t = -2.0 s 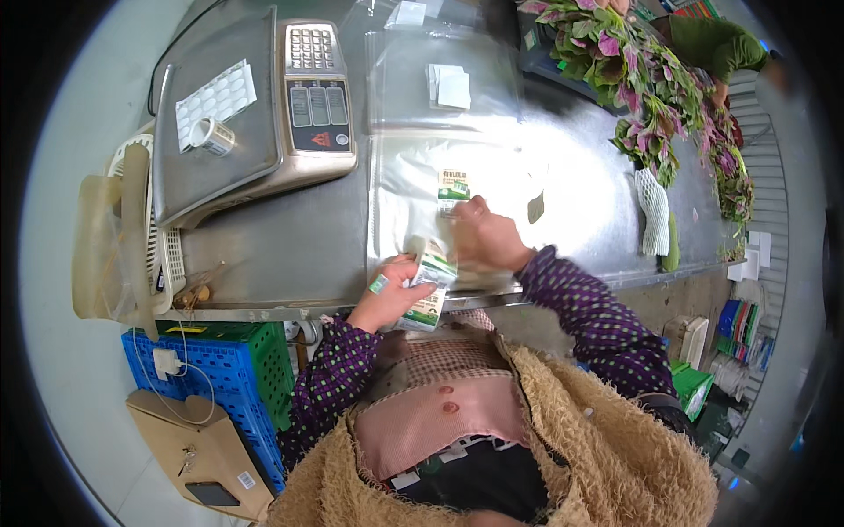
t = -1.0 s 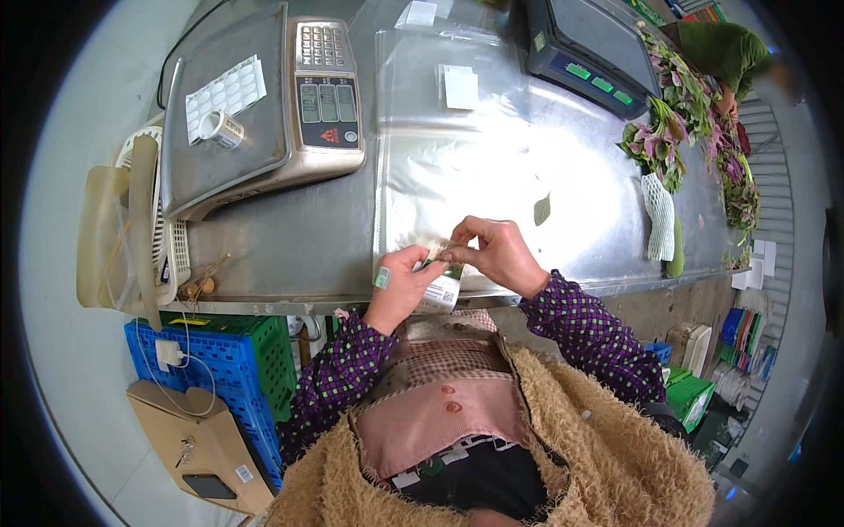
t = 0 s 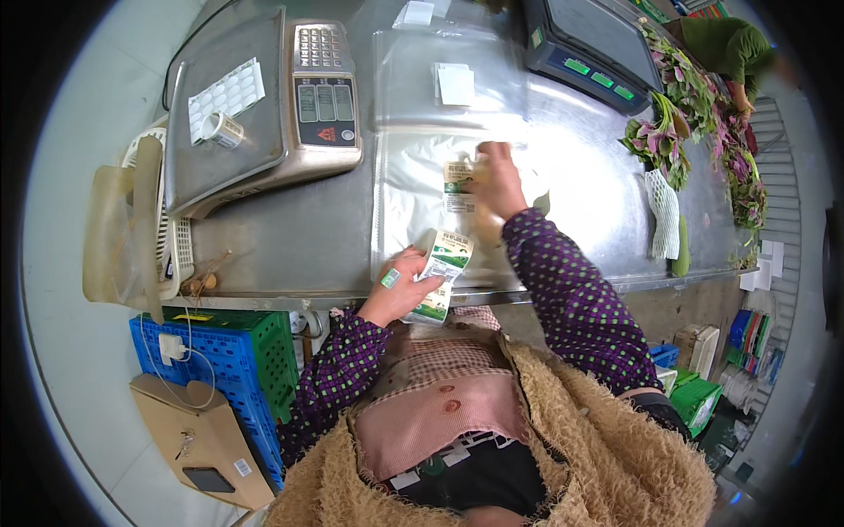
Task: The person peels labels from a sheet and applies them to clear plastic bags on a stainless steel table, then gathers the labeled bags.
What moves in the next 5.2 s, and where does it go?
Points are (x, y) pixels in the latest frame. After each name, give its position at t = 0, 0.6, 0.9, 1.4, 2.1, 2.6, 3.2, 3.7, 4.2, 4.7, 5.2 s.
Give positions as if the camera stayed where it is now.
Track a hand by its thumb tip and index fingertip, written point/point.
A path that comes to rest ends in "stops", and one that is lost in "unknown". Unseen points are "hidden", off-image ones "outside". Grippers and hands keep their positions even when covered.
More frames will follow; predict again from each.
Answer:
strip of green and white product labels: (440, 274) (482, 300) (475, 293) (432, 240) (459, 261) (442, 258) (413, 277) (395, 256) (419, 274) (417, 269) (443, 292)
green and white product label: hidden hidden hidden hidden hidden (446, 251) (460, 169) (456, 191) stops
small green sticker: (390, 278) (414, 315) (412, 305) (369, 257) (400, 284) (391, 283) (366, 316) (400, 295) (461, 180) hidden hidden
left hand: (438, 281)/(442, 270) (465, 323)/(468, 311) (462, 316)/(466, 303) (432, 245)/(440, 234) (444, 285)/(446, 276) (444, 264)/(443, 246) (422, 296)/(423, 291) (428, 291)/(424, 282) (427, 277)/(430, 270) (420, 296)/(425, 289) (440, 321)/(446, 305)
right hand: (471, 183)/(484, 149) (460, 240)/(462, 230) (462, 233)/(466, 230) (468, 220)/(463, 214) (486, 205)/(486, 212) (456, 252)/(454, 236) (459, 165)/(464, 149) (411, 297)/(394, 282) (461, 187)/(469, 181) (447, 240)/(454, 225) (460, 226)/(471, 215)

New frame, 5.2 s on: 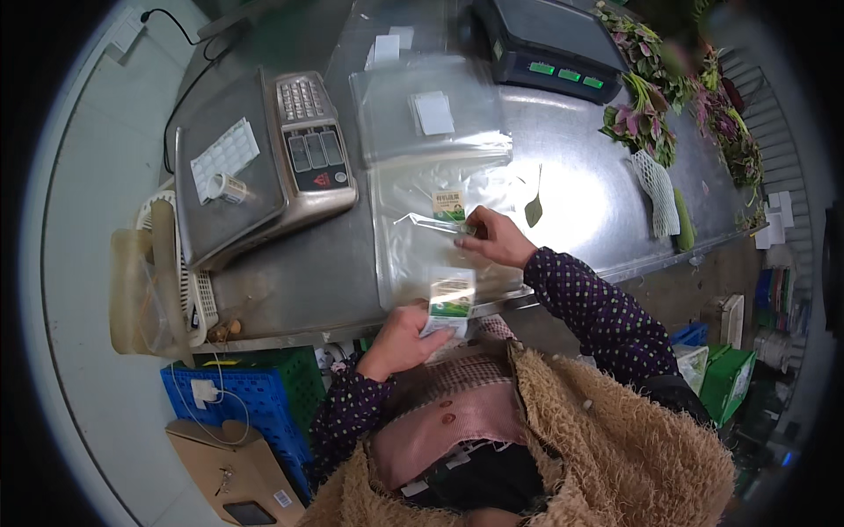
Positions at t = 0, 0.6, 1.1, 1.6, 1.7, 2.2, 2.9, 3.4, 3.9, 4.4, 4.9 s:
strip of green and white product labels: (450, 306) (461, 273) (445, 277) (418, 297) (385, 279) (241, 308) (474, 398) (428, 414) (435, 360) (442, 317) (422, 317)
clear plastic bag: (446, 235) (445, 230) (445, 227) (466, 106) (409, 114) hidden hidden hidden hidden hidden hidden
green and white product label: hidden hidden hidden hidden hidden hidden hidden hidden (437, 365) (457, 284) (441, 218)
left hand: (451, 333)/(455, 318) (458, 301)/(466, 286) (445, 300)/(451, 289) (424, 294)/(428, 285) (394, 276)/(400, 266) (237, 294)/(239, 276) (479, 402)/(485, 376) (434, 409)/(431, 385) (439, 366)/(437, 347) (445, 327)/(443, 324) (420, 315)/(418, 302)
right hand: (459, 242)/(469, 230) (460, 212)/(459, 209) (464, 239)/(469, 212) (524, 76)/(513, 85) (496, 86)/(486, 103) (429, 339)/(419, 336) (505, 445)/(481, 394) (529, 515)/(512, 512) (451, 362)/(437, 342) (460, 250)/(460, 242) (437, 232)/(434, 198)

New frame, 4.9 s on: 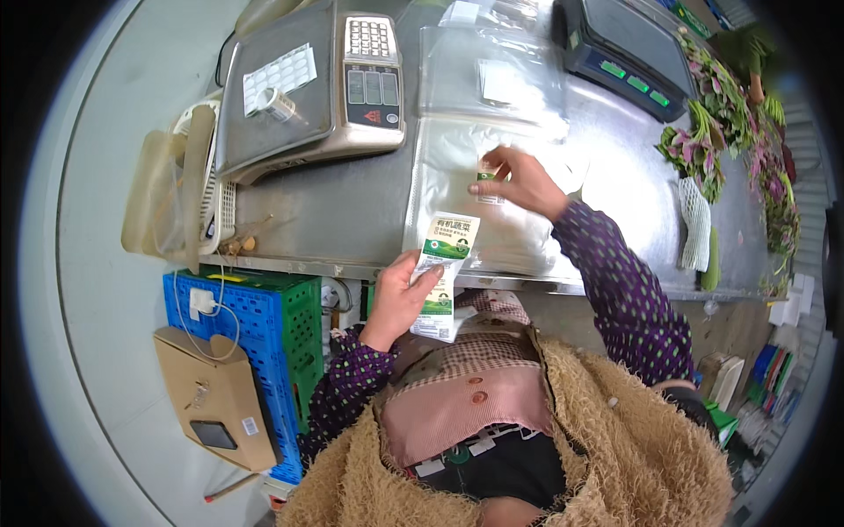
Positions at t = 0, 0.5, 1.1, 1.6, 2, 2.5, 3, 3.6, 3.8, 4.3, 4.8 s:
strip of green and white product labels: (444, 273) (453, 284) (359, 267) (386, 270) (395, 264) (411, 214) (402, 271) hidden hidden hidden (397, 319)
sheet of small green stickers: hidden hidden hidden hidden hidden hidden hidden (450, 5) (458, 4) (492, 212) (465, 243)
clear plastic bag: (485, 195) (485, 195) (485, 195) (492, 191) (496, 191) (504, 133) (492, 187) (493, 22) hidden hidden hidden
green and white product label: (450, 245) (455, 265) (503, 185) (500, 194) (512, 190) (492, 186) (497, 181) (503, 176) stops
left hand: (443, 270)/(445, 258) (460, 273)/(460, 269) (391, 222)/(377, 211) (439, 252)/(432, 199) (443, 228)/(440, 205) (429, 109)/(423, 122) (437, 226)/(431, 219) (414, 259)/(408, 252) (419, 262)/(412, 253) (441, 205)/(428, 158) (445, 267)/(440, 278)
right hand: (481, 194)/(487, 161) (477, 243)/(476, 232) (510, 234)/(514, 196) (505, 229)/(509, 196) (527, 201)/(524, 201) (481, 186)/(497, 179) (547, 167)/(548, 159) (487, 20)/outside (486, 24)/outside (508, 208)/(507, 207) (493, 227)/(493, 231)

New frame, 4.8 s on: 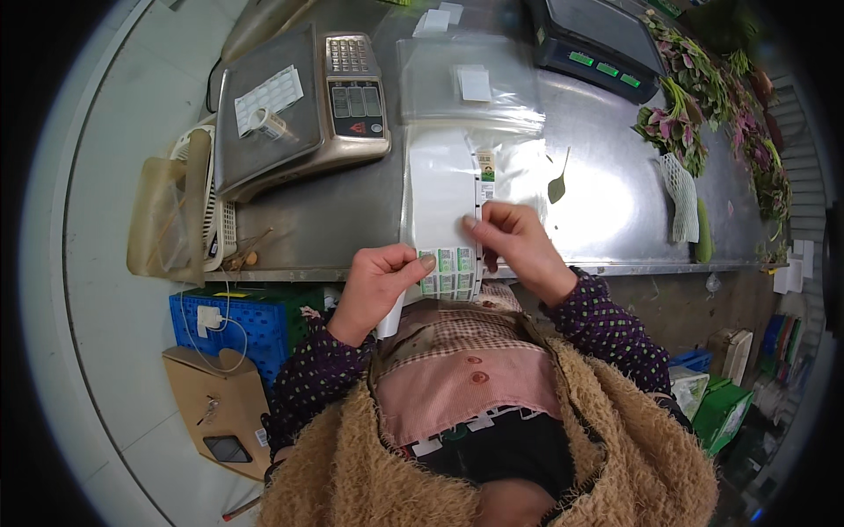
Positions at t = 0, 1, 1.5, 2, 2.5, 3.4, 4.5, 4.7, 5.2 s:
strip of green and white product labels: (390, 316) (405, 331) (403, 316) (402, 304) (408, 308) (418, 296) (415, 296) (415, 296) (417, 284)
sheet of small green stickers: (444, 237) (437, 298) (439, 300) (437, 285) (448, 296) (453, 288) (449, 282) (448, 286) (448, 260)
clear plastic bag: (488, 195) (488, 195) (488, 195) (488, 195) (471, 191) (472, 192) (473, 194) (473, 193) (452, 60)
small green sticker: hidden hidden (440, 267) (485, 178) (478, 174) (478, 174) (478, 174) (476, 173) hidden
left hand: (430, 262)/(426, 274) (433, 277)/(419, 279) (439, 280)/(427, 276) (439, 260)/(429, 263) (453, 274)/(450, 276) (455, 263)/(451, 268) (446, 255)/(439, 260) (447, 260)/(437, 267) (438, 231)/(439, 239)
right hand: (467, 218)/(470, 223) (459, 269)/(457, 254) (457, 266)/(455, 257) (490, 179)/(490, 191) (476, 229)/(482, 219) (476, 238)/(483, 214) (480, 224)/(487, 211) (480, 219)/(482, 209) (494, 139)/(482, 122)

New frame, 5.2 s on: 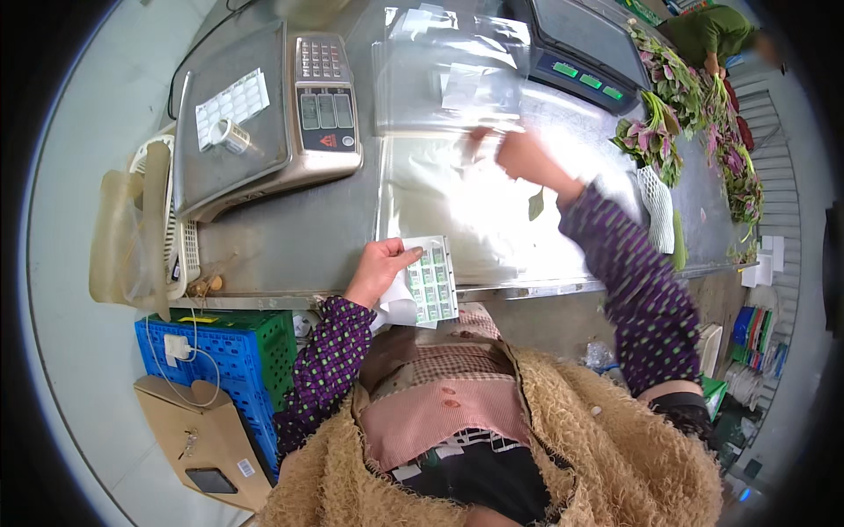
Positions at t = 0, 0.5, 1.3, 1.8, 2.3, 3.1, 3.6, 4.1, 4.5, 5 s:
strip of green and white product labels: (397, 304) (363, 298) (321, 313) (326, 314) (326, 311) (330, 311) (337, 311) (312, 313) (300, 302) (358, 296)
sheet of small green stickers: (430, 279) (383, 252) (350, 270) (365, 278) (360, 276) (363, 274) (364, 277) (332, 236) stops
small green sticker: hidden hidden hidden hidden hidden hidden (351, 246) (275, 284) (223, 269) (285, 310)
small green sticker: hidden (429, 247) (404, 254) (408, 259) (414, 266) (412, 265) hidden hidden hidden hidden
small green sticker: hidden hidden hidden (361, 208) (385, 232) (388, 259) hidden hidden hidden hidden
left hand: (420, 249)/(420, 256) (367, 216)/(367, 229) (342, 242)/(340, 244) (350, 252)/(347, 255) (353, 248)/(346, 253) (351, 253)/(347, 248) (352, 256)/(344, 247) (324, 248)/(318, 237) (279, 205)/(292, 199) (332, 262)/(327, 258)
right hand: (483, 152)/(472, 133) (395, 205)/(393, 221) (365, 241)/(359, 215) (383, 236)/(360, 188) (413, 252)/(380, 190) (390, 257)/(376, 227) (360, 246)/(362, 235) (352, 269)/(368, 241) (341, 341)/(333, 308) (390, 263)/(384, 280)

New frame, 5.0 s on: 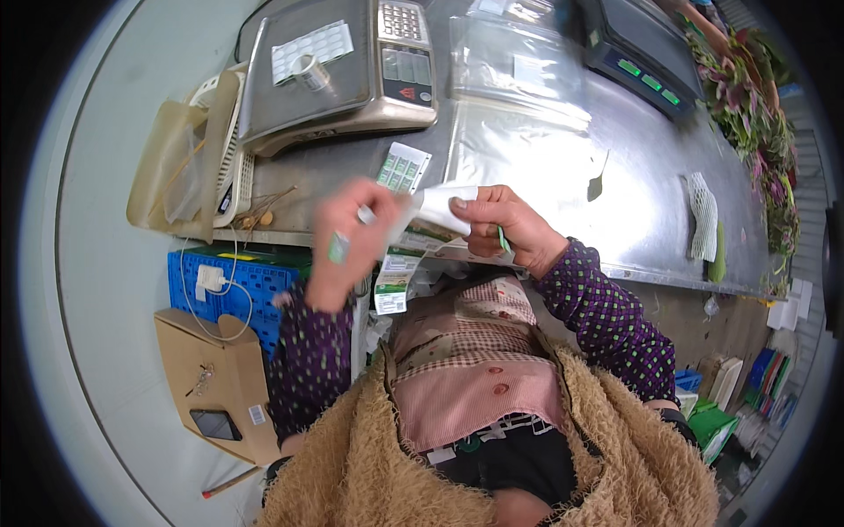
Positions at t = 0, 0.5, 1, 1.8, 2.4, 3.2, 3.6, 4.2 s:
strip of green and white product labels: (419, 237) (456, 239) (519, 232) (491, 247) (498, 290) (496, 262) (497, 259) (504, 240)
green and white product label: hidden (469, 240) (532, 161) (519, 160) (520, 159) (520, 159) (519, 157) hidden
green and white product label: hidden hidden (524, 208) (502, 228) (505, 237) (508, 249) (505, 246) (509, 212)
small green sticker: (339, 246) (407, 285) (470, 223) (446, 242) (457, 278) (453, 251) stops
left hand: (396, 203)/(390, 199) (456, 243)/(450, 234) (520, 216)/(518, 222) (485, 242)/(476, 238) (496, 283)/(491, 275) (493, 254)/(484, 248) (494, 251)/(491, 246) (494, 232)/(489, 234)
right hand: (458, 205)/(448, 223) (474, 249)/(467, 232) (537, 148)/(537, 144) (520, 151)/(531, 145) (518, 214)/(521, 206) (521, 211)/(525, 202) (524, 208)/(523, 205) (520, 206)/(519, 184)

